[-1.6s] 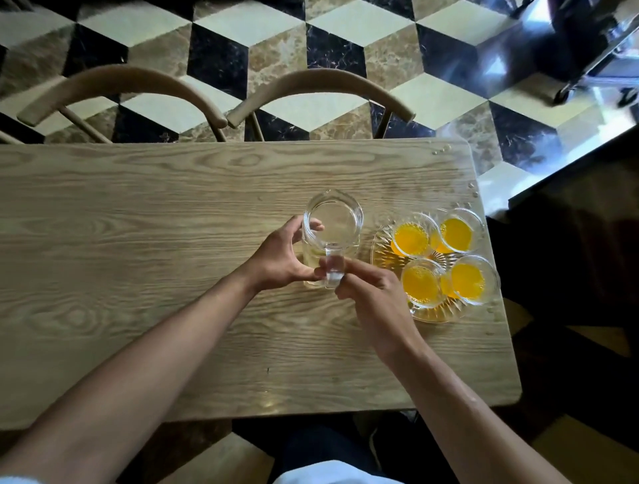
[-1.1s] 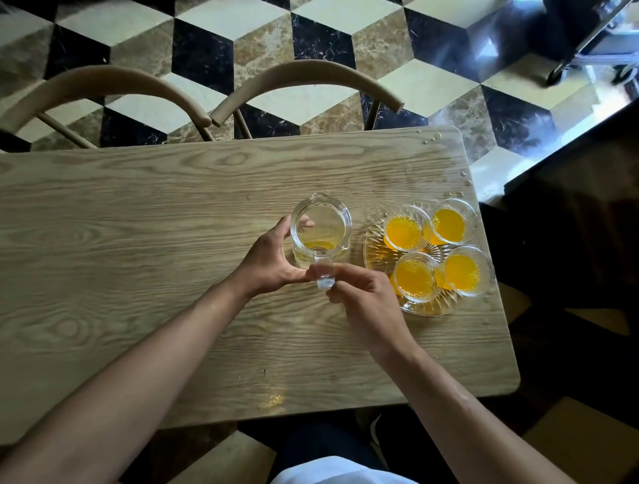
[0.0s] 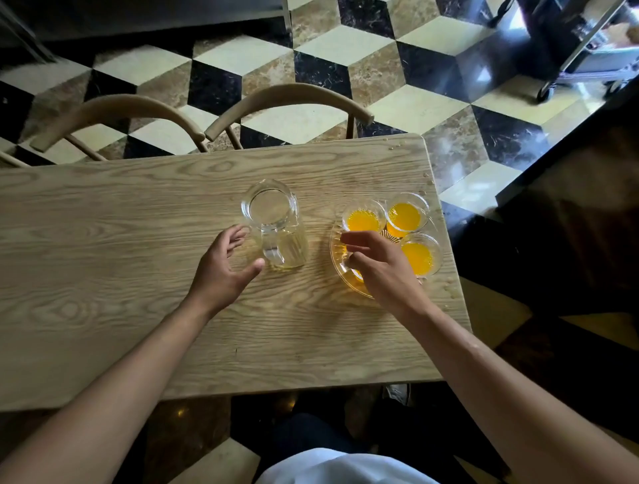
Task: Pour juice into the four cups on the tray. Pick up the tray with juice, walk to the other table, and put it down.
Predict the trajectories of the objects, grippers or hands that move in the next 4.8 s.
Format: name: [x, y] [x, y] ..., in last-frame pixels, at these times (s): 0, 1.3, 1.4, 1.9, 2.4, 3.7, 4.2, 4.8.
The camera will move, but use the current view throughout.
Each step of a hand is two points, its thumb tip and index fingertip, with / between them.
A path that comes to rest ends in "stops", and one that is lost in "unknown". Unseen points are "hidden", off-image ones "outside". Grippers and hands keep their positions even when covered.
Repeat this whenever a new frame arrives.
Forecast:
round glass tray with four cups of juice: [381, 247] [381, 247] [381, 247] [381, 247] [383, 246] [386, 248] [392, 261] [399, 303]
left hand: [265, 265]/[246, 227] [356, 315]/[335, 285] [351, 311]/[333, 283] [321, 285]/[321, 262] [332, 263]/[323, 251] [329, 257]/[328, 253] [331, 267]/[332, 263] [336, 329]/[334, 322]
right hand: [349, 258]/[340, 236] [448, 294]/[453, 261] [448, 294]/[453, 264] [439, 272]/[443, 253] [435, 248]/[443, 237] [435, 240]/[437, 248] [443, 250]/[446, 258] [450, 279]/[454, 288]

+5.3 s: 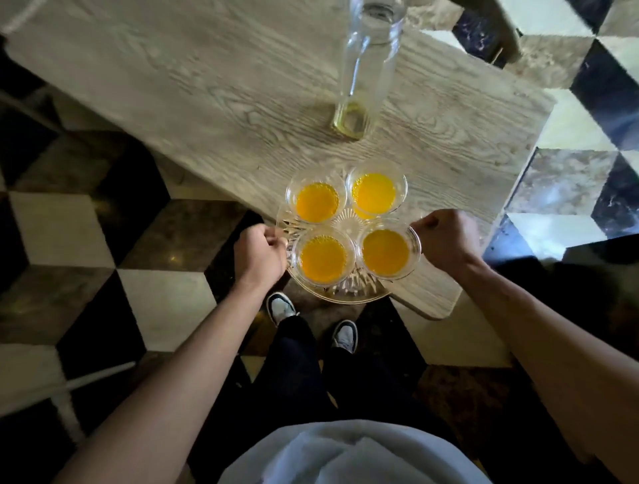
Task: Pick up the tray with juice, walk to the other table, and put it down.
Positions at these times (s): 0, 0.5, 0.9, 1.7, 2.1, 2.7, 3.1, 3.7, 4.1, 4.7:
round glass tray with four cups of juice: [347, 234] [217, 239] [105, 236] outside outside outside outside outside outside outside
left hand: [278, 241]/[280, 236] [153, 280]/[155, 266] [52, 291]/[53, 281] outside outside outside outside outside outside outside
right hand: [418, 225]/[414, 233] [277, 199]/[277, 207] [162, 185]/[158, 195] outside outside outside outside outside outside outside

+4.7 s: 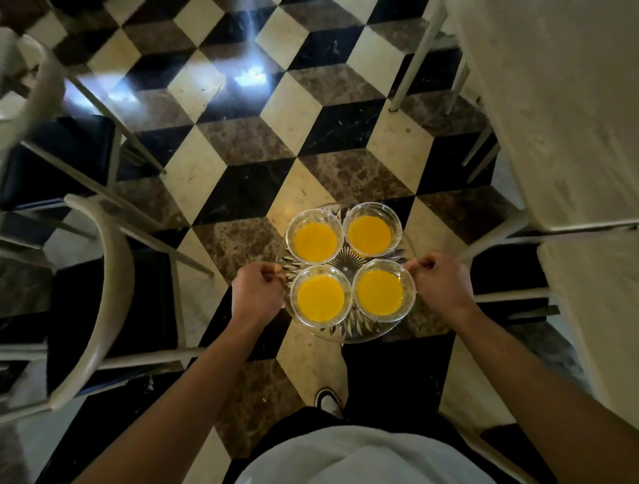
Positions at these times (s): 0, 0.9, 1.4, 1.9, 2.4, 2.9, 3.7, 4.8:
round glass tray with four cups of juice: [345, 271] [381, 109] [404, 42] [448, 22] [508, 6] [541, 10] [560, 42] [557, 50]
left hand: [279, 275]/[284, 276] [330, 106]/[332, 104] [357, 36]/[363, 32] [410, 7]/[412, 6] outside outside [544, 16]/[548, 15] [538, 26]/[545, 23]
right hand: [411, 262]/[408, 269] [440, 104]/[435, 110] [452, 52]/[448, 57] [496, 35]/[492, 40] [553, 24]/[548, 31] [574, 36]/[569, 38] [577, 70]/[570, 73] [574, 76]/[566, 79]

